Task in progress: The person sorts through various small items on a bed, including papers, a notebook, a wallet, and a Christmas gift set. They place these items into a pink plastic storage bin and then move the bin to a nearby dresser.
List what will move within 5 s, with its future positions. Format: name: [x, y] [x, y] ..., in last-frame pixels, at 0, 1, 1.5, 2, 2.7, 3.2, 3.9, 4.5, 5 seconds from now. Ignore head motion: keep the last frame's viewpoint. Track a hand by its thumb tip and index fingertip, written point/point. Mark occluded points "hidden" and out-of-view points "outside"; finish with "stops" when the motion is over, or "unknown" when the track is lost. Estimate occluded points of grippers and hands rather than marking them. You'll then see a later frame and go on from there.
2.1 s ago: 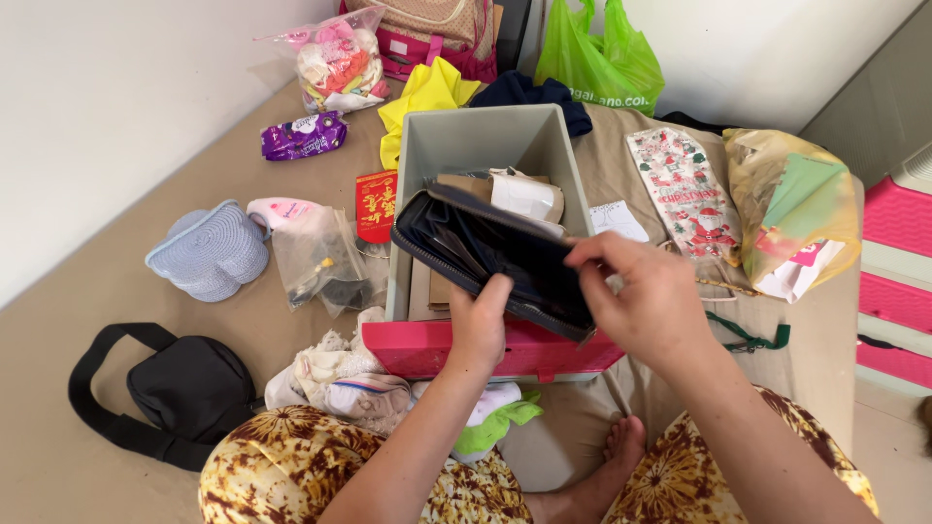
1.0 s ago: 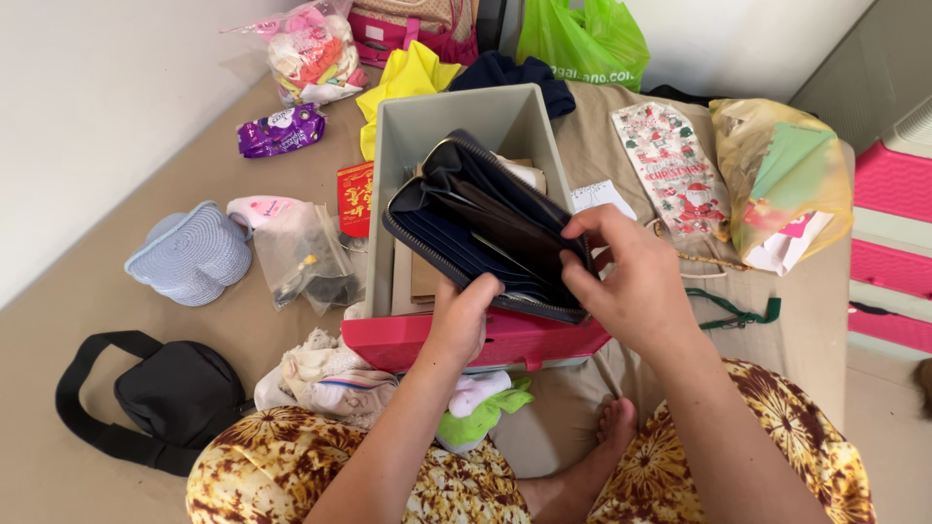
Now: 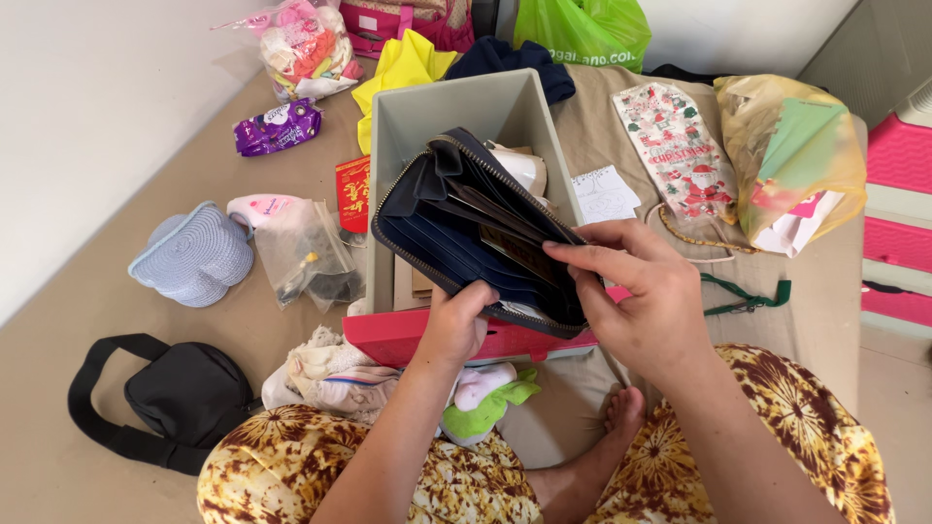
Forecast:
dark brown zip wallet: [484, 233] [498, 221] [498, 227] [507, 219] [505, 214] [515, 216] [491, 230] [489, 217] [500, 210]
left hand: [489, 293]/[489, 268] [495, 287]/[500, 257] [499, 292]/[506, 265] [503, 296]/[509, 279] [505, 293]/[509, 268] [501, 302]/[506, 276] [500, 301]/[507, 261] [512, 297]/[519, 263] [507, 301]/[514, 254]
right hand: [579, 272]/[554, 245] [565, 263]/[558, 222] [564, 268]/[554, 240] [575, 257]/[573, 229] [549, 253]/[562, 221] [568, 246]/[581, 229] [564, 273]/[544, 260] [521, 271]/[544, 248] [540, 241]/[555, 236]

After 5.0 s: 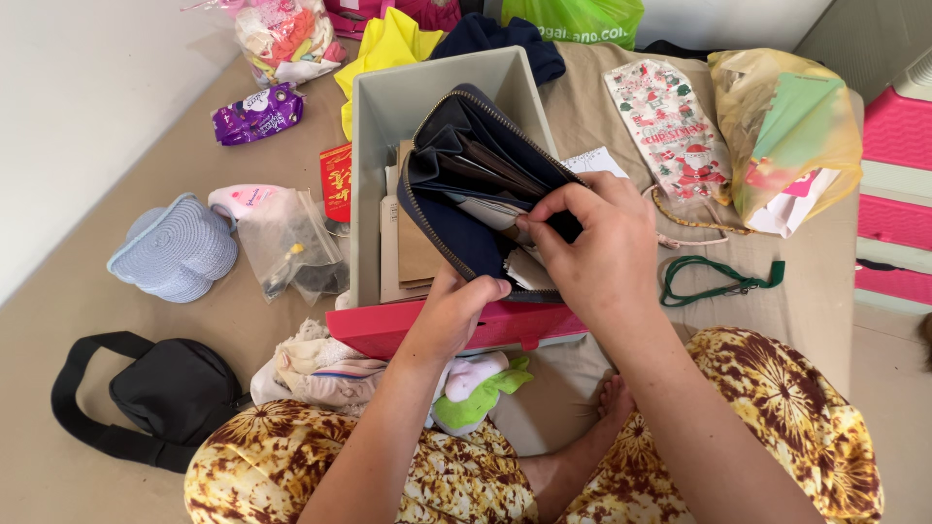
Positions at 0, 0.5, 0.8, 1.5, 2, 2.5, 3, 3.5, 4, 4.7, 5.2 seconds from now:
dark brown zip wallet: [488, 192] [486, 194] [486, 194] [483, 196] [483, 197] [486, 201] [467, 215] [462, 211] [467, 211] [520, 185] [489, 203]
left hand: [498, 285]/[503, 237] [496, 283]/[500, 240] [492, 284]/[498, 237] [487, 284]/[494, 232] [488, 282]/[495, 239] [489, 284]/[498, 239] [473, 290]/[492, 239] [469, 285]/[492, 238] [472, 283]/[493, 237] [473, 262]/[468, 191] [467, 233]/[480, 209]
right hand: [528, 223]/[543, 217] [531, 230]/[543, 218] [530, 230]/[540, 219] [527, 229]/[539, 219] [529, 228]/[539, 217] [540, 228]/[534, 213] [531, 251]/[511, 232] [506, 272]/[501, 224] [511, 265]/[506, 221] [553, 228]/[548, 202] [571, 226]/[544, 191]

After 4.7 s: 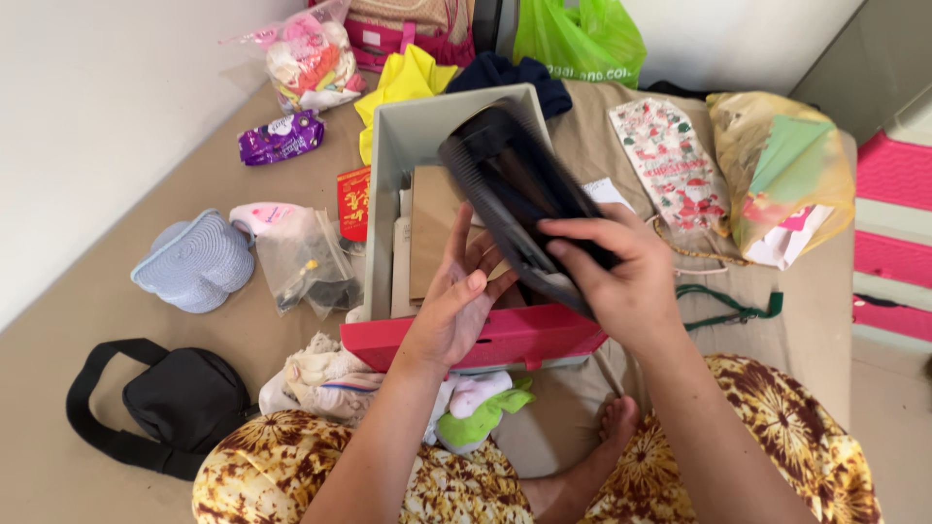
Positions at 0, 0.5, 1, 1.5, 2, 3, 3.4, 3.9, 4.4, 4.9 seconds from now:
dark brown zip wallet: [524, 204] [487, 222] [418, 212] [382, 196] [498, 261] [427, 156] [462, 32] [437, 125] [448, 174] [436, 173]
white papers with drawing: [606, 194] [606, 194] [606, 194] [606, 194] [606, 194] [606, 194] [606, 194] [606, 194] [606, 194] [582, 197]
left hand: [478, 276]/[475, 209] [473, 248]/[486, 226] [456, 240]/[423, 209] [431, 241]/[395, 211] [499, 320]/[479, 232] [405, 167]/[432, 167] [434, 109]/[436, 105] [508, 242]/[496, 186] [518, 254]/[490, 184] [520, 248]/[492, 184]
right hand: [554, 246]/[550, 221] [572, 244]/[547, 211] [559, 270]/[577, 216] [521, 301]/[531, 340] [626, 169]/[646, 206] [485, 171]/[479, 173] [505, 61]/[519, 31] [483, 127]/[477, 113] [477, 180]/[470, 162] [588, 217]/[627, 191]

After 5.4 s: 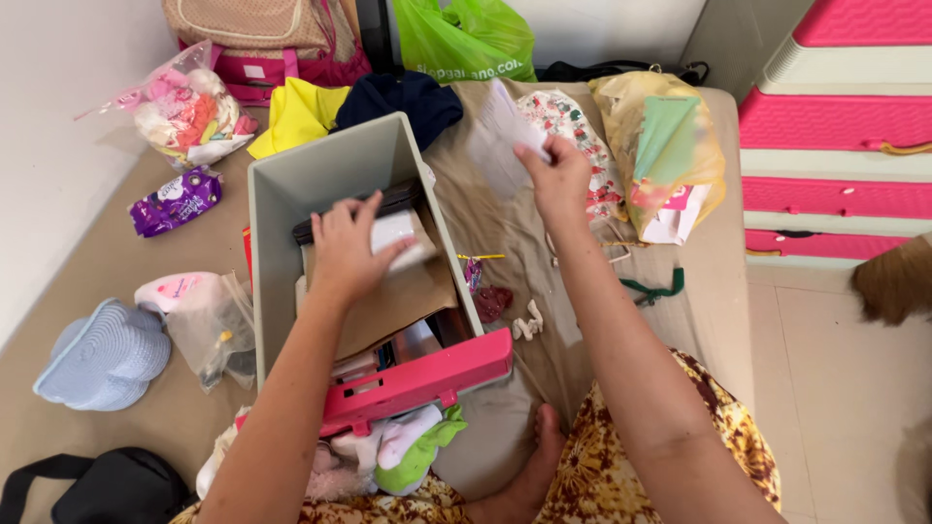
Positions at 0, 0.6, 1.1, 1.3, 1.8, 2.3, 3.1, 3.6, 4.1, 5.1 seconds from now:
white papers with drawing: [505, 138] [361, 230] [395, 281] [373, 265] stops
Christmas print gift bag pack: [572, 138] [572, 138] [572, 138] [572, 138] [557, 142] [540, 185] [498, 195] [312, 278] [311, 264] [234, 308]
left hand: [412, 241]/[377, 194] [351, 240]/[323, 223] [399, 246]/[334, 205] [497, 183]/[444, 145] [526, 185]/[490, 168] [508, 206]/[517, 193] [448, 221]/[446, 161] [293, 314]/[230, 280] [379, 314]/[332, 277] [229, 356]/[210, 320]
right hand: [520, 152]/[527, 155] [377, 186]/[386, 172] [430, 203]/[435, 176] [555, 208]/[559, 180] [579, 197]/[576, 188] [521, 234]/[513, 216] [581, 164]/[612, 136] [349, 242]/[351, 197] [345, 292]/[347, 247] [197, 327]/[178, 302]

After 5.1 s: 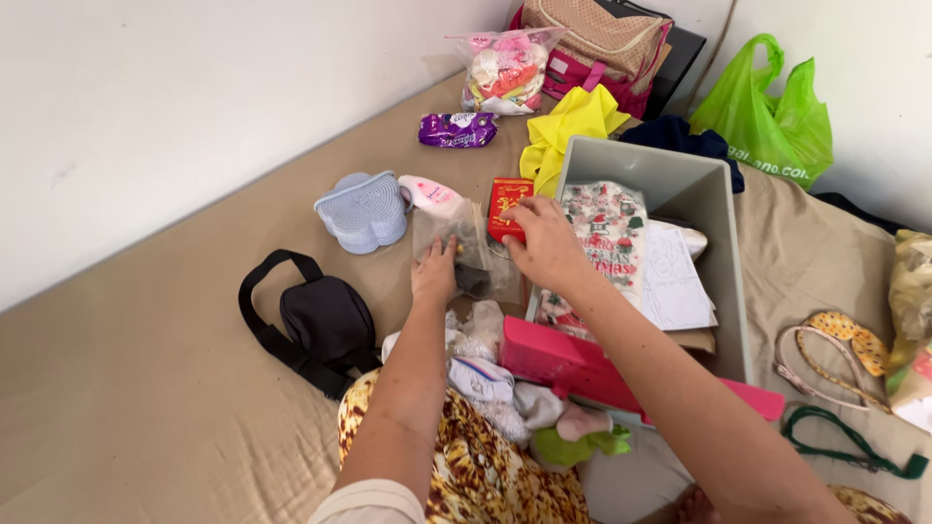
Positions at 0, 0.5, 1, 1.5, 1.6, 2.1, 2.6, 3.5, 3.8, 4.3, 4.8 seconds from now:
clear zip bag with small items: [444, 240] [410, 181] [413, 183] [410, 180] [411, 179] [449, 189] [502, 194] [496, 187] [488, 190] [490, 160] [575, 113]
red-strip zip bag with black wheels: [478, 274] [478, 274] [468, 259] [456, 245] [453, 242] [625, 195] [680, 161] [590, 159] [585, 182] [577, 137] [577, 137]
left hand: [446, 269]/[452, 235] [392, 207]/[389, 202] [395, 207]/[397, 202] [394, 210]/[396, 197] [395, 208]/[397, 194] [430, 205]/[434, 195] [479, 212]/[481, 199] [469, 205]/[476, 199] [455, 199]/[470, 199] [455, 181]/[477, 175] [445, 169]/[465, 164]
right hand: [508, 240]/[508, 214] [493, 228]/[497, 219] [481, 249]/[499, 249] [454, 227]/[458, 227] [459, 225]/[460, 227] [677, 185]/[663, 174] [706, 154]/[688, 149] [624, 172]/[618, 167] [619, 202]/[611, 192] [549, 172]/[552, 102] [596, 128]/[611, 114]

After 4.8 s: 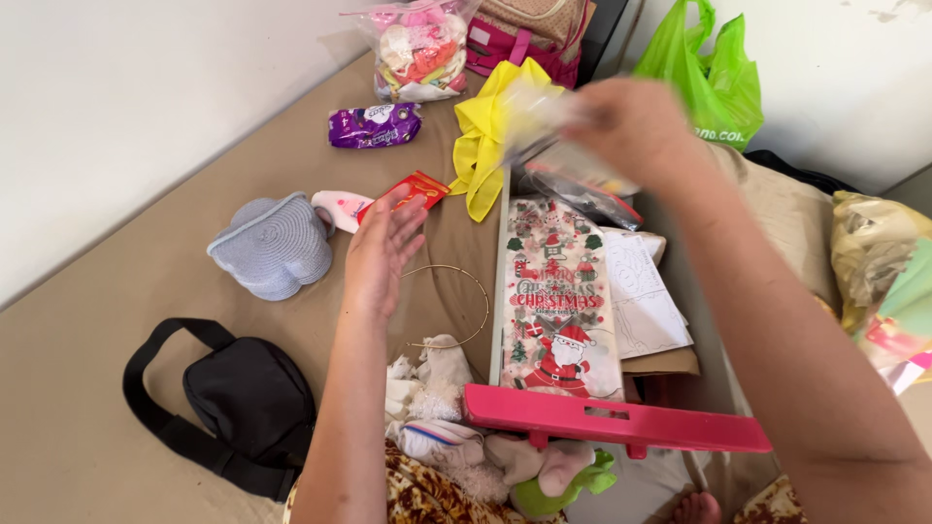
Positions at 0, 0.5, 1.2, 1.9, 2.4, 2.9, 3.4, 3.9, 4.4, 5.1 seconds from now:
clear zip bag with small items: [550, 134] [576, 190] [618, 196] stops
thin gold headband: [444, 306] [444, 306] [459, 307] [515, 227] [579, 295] [588, 318] [600, 351] [600, 351] hidden hidden
red envelope with gold lettering: [415, 194] [415, 194] [415, 194] [415, 194] [415, 194] [405, 200] [422, 193] [657, 245] outside outside
left hand: [382, 203]/[406, 189] [402, 209]/[431, 205] [422, 269]/[417, 263] [479, 233]/[492, 233] [539, 233]/[533, 211] [394, 233]/[389, 225] [401, 188]/[412, 185] [589, 271]/[516, 195] [719, 381]/[751, 333] [814, 342]/[846, 350]
right hand: [565, 137]/[579, 117] [576, 197]/[577, 194] [532, 210]/[546, 160] [580, 238]/[688, 124] [608, 264]/[606, 293] [490, 241]/[494, 208] [452, 254]/[465, 184] [616, 248]/[600, 232] outside outside

